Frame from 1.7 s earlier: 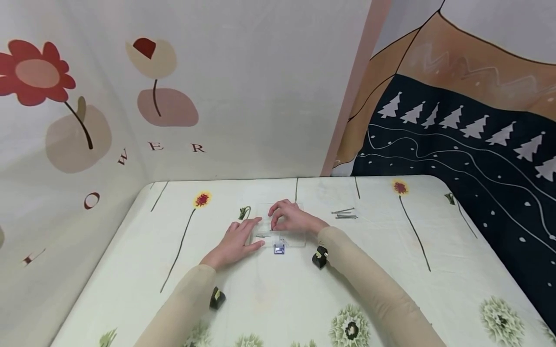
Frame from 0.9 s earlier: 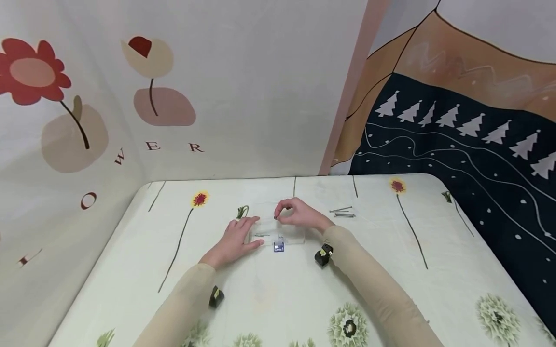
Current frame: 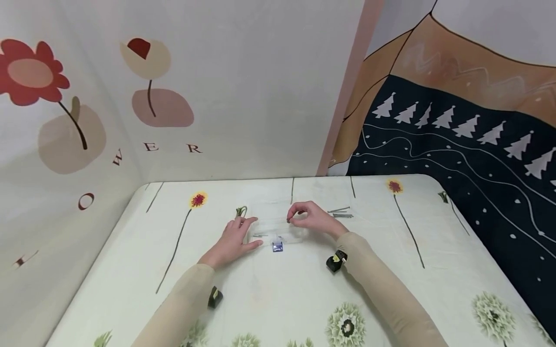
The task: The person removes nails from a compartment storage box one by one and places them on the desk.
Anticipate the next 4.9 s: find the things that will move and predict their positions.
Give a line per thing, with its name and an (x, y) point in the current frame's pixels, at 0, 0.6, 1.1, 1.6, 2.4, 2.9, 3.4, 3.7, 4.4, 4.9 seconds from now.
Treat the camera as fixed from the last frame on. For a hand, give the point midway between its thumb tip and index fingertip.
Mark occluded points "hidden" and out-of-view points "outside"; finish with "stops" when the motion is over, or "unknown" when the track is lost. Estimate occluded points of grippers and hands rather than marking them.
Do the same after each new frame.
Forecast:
long metal nail: (292, 220) (306, 217) (319, 215) (332, 216) (337, 217) (341, 222) stops
right hand: (281, 221) (296, 218) (308, 217) (322, 216) (331, 219) (332, 217) (332, 214) (328, 214) (310, 212) (296, 212)

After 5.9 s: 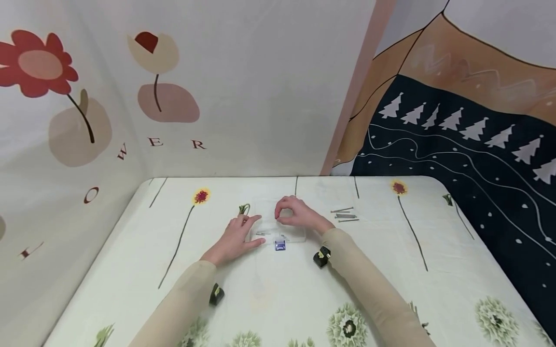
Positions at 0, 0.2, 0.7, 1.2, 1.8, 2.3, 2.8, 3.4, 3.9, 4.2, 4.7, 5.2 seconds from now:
long metal nail: hidden hidden (277, 228) (275, 227) (275, 227) (274, 228) (279, 221) (287, 217) (295, 216) (304, 214) (316, 212) (327, 210)
right hand: (270, 220) (266, 223) (263, 226) (262, 227) (263, 227) (265, 227) (274, 219) (282, 216) (291, 215) (300, 214) (312, 211) (323, 210)

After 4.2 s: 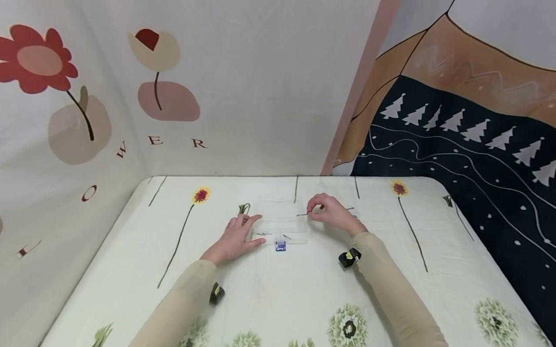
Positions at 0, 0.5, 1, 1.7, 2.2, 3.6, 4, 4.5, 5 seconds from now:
long metal nail: (305, 214) (317, 212) (328, 210) (345, 214) (358, 218) (365, 224) stops
right hand: (301, 214) (313, 212) (324, 211) (342, 216) (355, 220) (349, 216) (338, 215) (319, 216) (300, 222)

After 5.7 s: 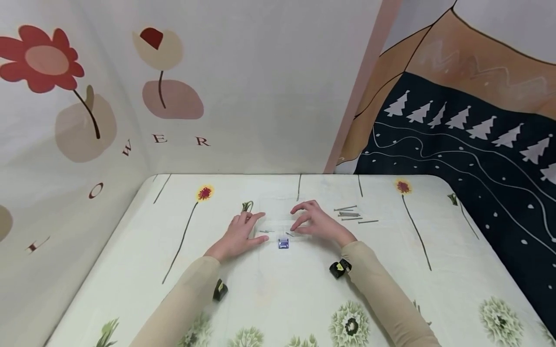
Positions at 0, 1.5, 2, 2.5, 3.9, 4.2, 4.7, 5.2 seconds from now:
short thin nail: (289, 234) (292, 236) (292, 237) (296, 236) (311, 226) (319, 226) (333, 225) (351, 224)
right hand: (286, 231) (286, 236) (287, 237) (291, 237) (305, 226) (313, 226) (327, 227) (345, 226)

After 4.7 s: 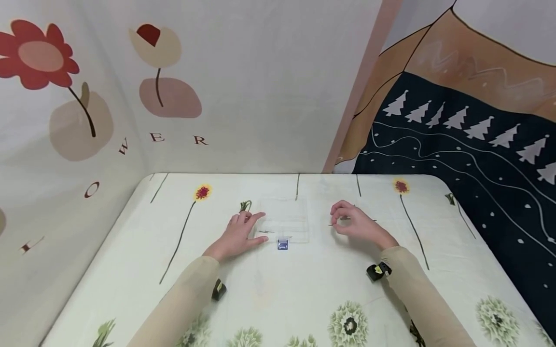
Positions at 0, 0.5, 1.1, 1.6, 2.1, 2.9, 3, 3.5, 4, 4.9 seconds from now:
short thin nail: (332, 225) (349, 224) (367, 228) stops
right hand: (326, 227) (343, 225) (362, 230) (365, 230) (366, 228) (360, 226) (356, 226) (330, 224) (306, 226) (284, 237)

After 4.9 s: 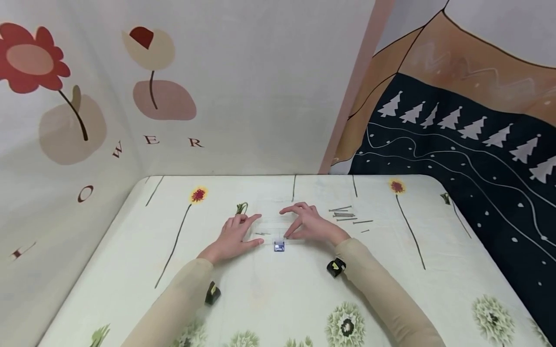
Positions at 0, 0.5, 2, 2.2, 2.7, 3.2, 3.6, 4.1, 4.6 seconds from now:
short thin nail: (284, 238) (284, 238) (286, 239) (286, 238) (296, 234) (297, 230) (307, 225) (313, 222) (327, 222)
right hand: (280, 238) (279, 240) (280, 239) (281, 239) (292, 234) (293, 230) (302, 226) (309, 224) (323, 223)

